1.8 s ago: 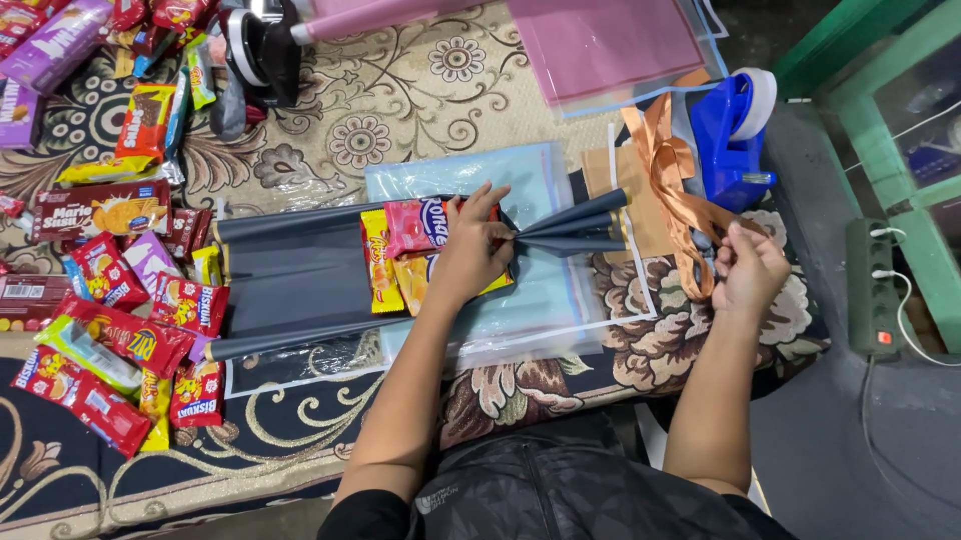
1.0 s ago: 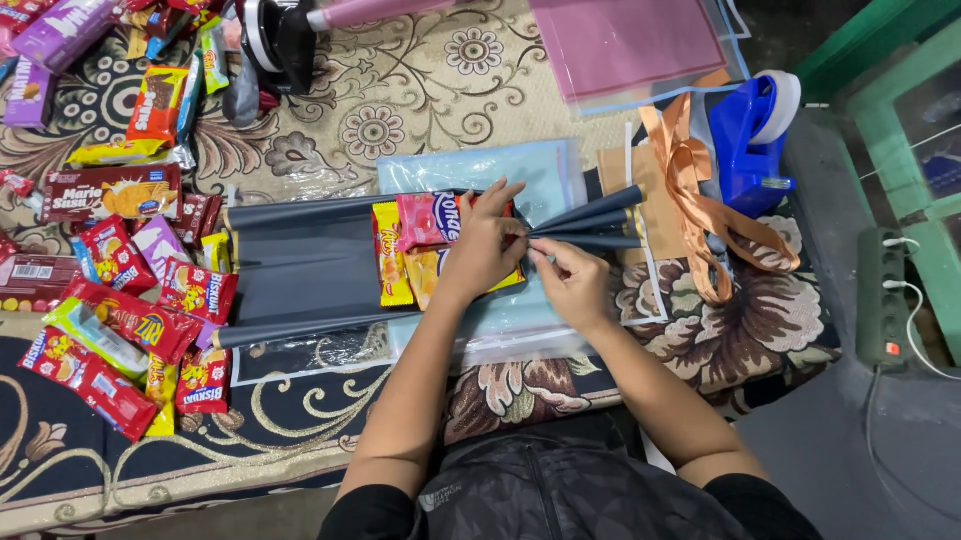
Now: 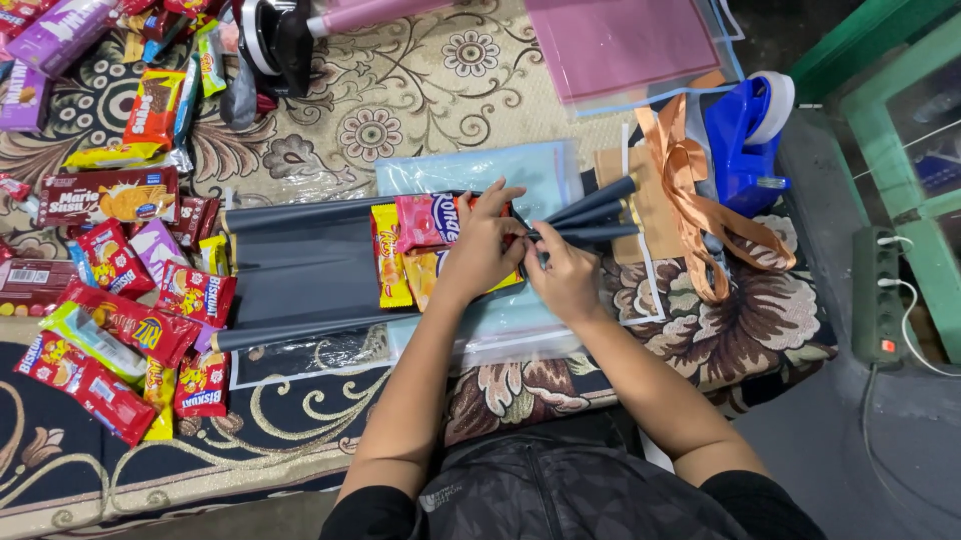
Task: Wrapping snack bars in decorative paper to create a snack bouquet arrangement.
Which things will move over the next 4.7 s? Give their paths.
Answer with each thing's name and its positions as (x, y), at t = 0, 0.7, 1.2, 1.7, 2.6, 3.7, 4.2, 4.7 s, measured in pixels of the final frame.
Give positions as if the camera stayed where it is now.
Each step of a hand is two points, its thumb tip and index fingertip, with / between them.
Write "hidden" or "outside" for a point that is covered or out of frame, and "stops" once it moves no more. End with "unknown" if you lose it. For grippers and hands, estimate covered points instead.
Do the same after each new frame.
left hand: (521, 247)/(526, 240) (519, 247)/(522, 241) (517, 249)/(520, 236) (504, 225)/(524, 211) (516, 248)/(520, 231) (523, 222)/(530, 218) (523, 215)/(527, 215) (516, 207)/(524, 169)
right hand: (532, 241)/(535, 223) (532, 237)/(523, 194) (536, 238)/(528, 195) (527, 239)/(529, 194) (530, 240)/(528, 200) (528, 238)/(540, 232) (527, 240)/(534, 228) (525, 235)/(523, 231)

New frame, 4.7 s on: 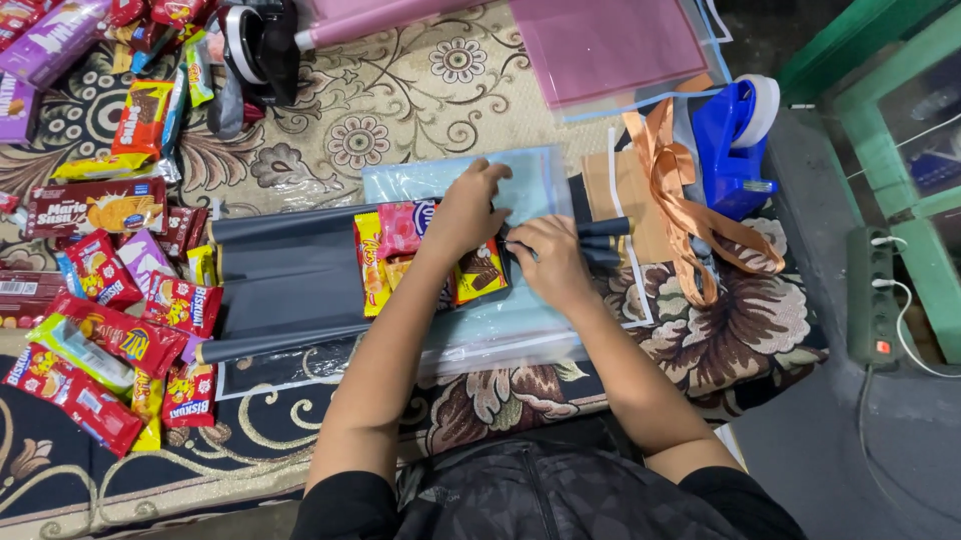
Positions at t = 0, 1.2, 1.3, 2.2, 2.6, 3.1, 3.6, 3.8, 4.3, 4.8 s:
snack packets bundled in dark gray wrapping paper: (422, 260) (422, 260) (423, 260) (421, 261) (421, 259) (420, 262) (420, 262) (426, 262) (441, 236) (457, 219)
left hand: (502, 215)/(509, 177) (483, 227)/(480, 208) (483, 227)/(480, 209) (482, 232)/(485, 207) (488, 228)/(486, 205) (470, 309)/(478, 294) (457, 332)/(451, 312) (457, 334)/(448, 317) (429, 283)/(435, 302) (427, 144)/(412, 166)
right hand: (511, 244)/(508, 240) (509, 244)/(510, 241) (509, 241)/(509, 244) (513, 251)/(503, 233) (514, 247)/(506, 238) (509, 190)/(500, 169) (418, 220)/(443, 222) (421, 222)/(447, 219) (463, 214)/(477, 193) (500, 243)/(503, 250)

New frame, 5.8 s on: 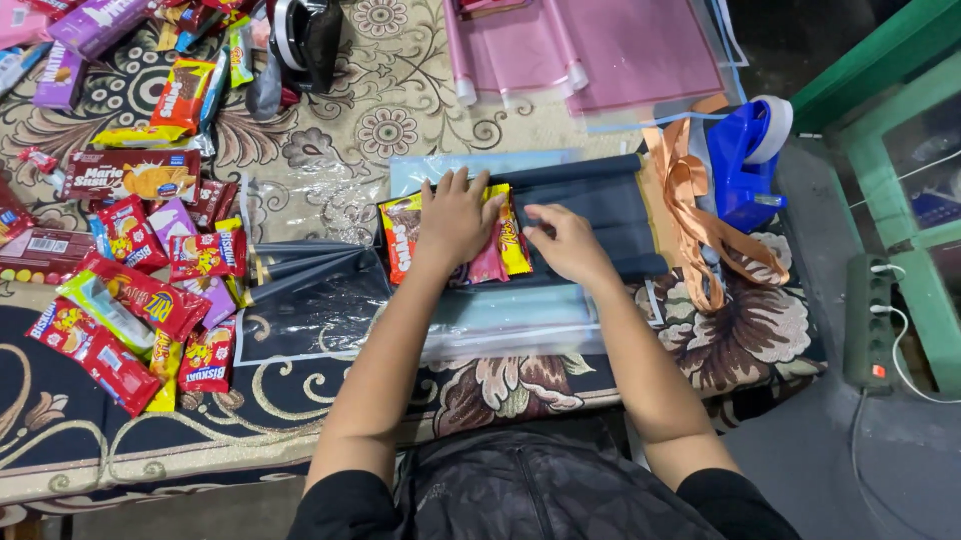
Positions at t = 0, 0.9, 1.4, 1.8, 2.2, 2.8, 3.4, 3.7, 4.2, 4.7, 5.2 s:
left hand: (502, 198)/(487, 176) (518, 215)/(514, 195) (515, 219)/(509, 190) (513, 216)/(507, 185) (510, 212)/(506, 184) (511, 213)/(508, 185) (510, 212)/(505, 143) (483, 193)/(488, 144) (497, 197)/(510, 194) (508, 207)/(522, 185) (518, 233)/(524, 193)
right hand: (529, 229)/(524, 210) (532, 210)/(527, 203) (525, 187)/(523, 179) (532, 201)/(537, 197) (527, 224)/(524, 213) (544, 235)/(547, 215) (532, 234)/(524, 221) (534, 229)/(524, 215) (529, 228)/(522, 213) (534, 221)/(529, 220) (542, 212)/(542, 225)

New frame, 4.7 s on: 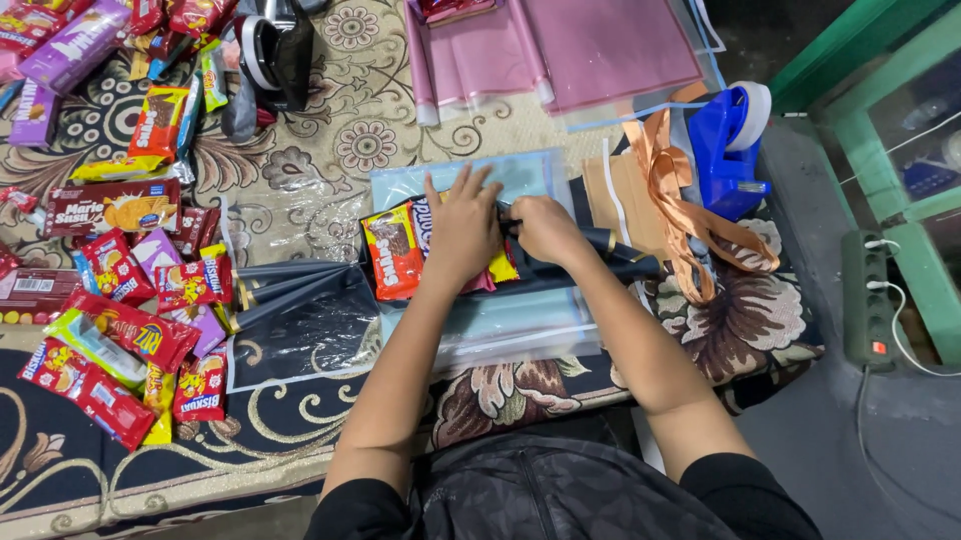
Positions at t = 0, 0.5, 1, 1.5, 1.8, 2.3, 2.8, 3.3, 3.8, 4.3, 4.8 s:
left hand: (489, 212)/(503, 188) (503, 236)/(506, 196) (500, 221)/(506, 210) (500, 225)/(507, 219) (499, 228)/(507, 220) (499, 228)/(505, 221) (500, 228)/(505, 220) (499, 231)/(506, 220) (507, 242)/(509, 224) (507, 281)/(519, 220) (508, 285)/(516, 214)
right hand: (518, 222)/(514, 222) (525, 213)/(526, 227) (532, 306)/(531, 275) (533, 269)/(519, 267) (532, 261)/(514, 257) (529, 292)/(507, 273) (521, 286)/(522, 282) (531, 281)/(521, 273) (536, 268)/(523, 266) (538, 263)/(527, 258) (523, 260)/(530, 249)

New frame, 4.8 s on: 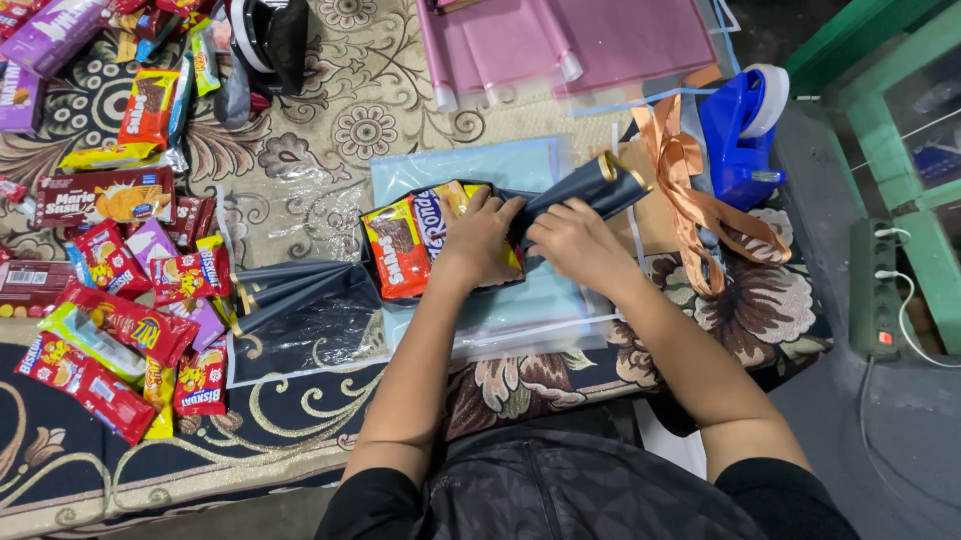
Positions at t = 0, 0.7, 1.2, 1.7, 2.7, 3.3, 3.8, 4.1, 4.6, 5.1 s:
left hand: (512, 277)/(521, 204) (513, 280)/(517, 223) (513, 283)/(522, 217) (508, 280)/(528, 218) (501, 212)/(497, 200) (488, 211)/(503, 199) (485, 215)/(505, 198) (476, 209)/(484, 159) (484, 208)/(501, 205) (485, 209)/(497, 180)
right hand: (528, 251)/(535, 240) (547, 231)/(543, 223) (541, 234)/(536, 226) (539, 219)/(541, 227) (528, 215)/(520, 217) stops

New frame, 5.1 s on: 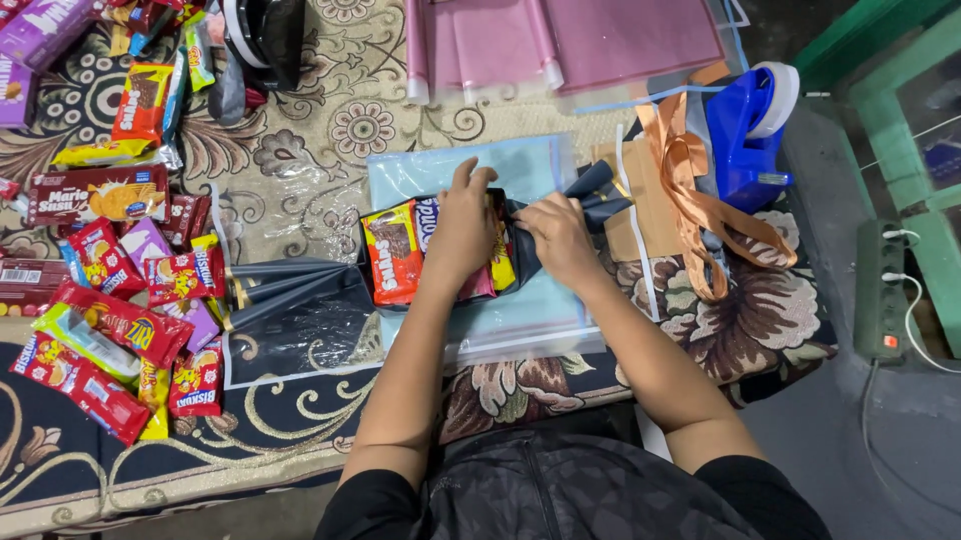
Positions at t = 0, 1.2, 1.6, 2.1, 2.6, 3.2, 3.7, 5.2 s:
left hand: (483, 210)/(496, 180) (480, 220)/(499, 199) (518, 240)/(520, 211) (482, 209)/(493, 191) (497, 268)/(502, 208) (502, 266)/(494, 208) (497, 267)/(495, 207) (500, 253)/(494, 197)

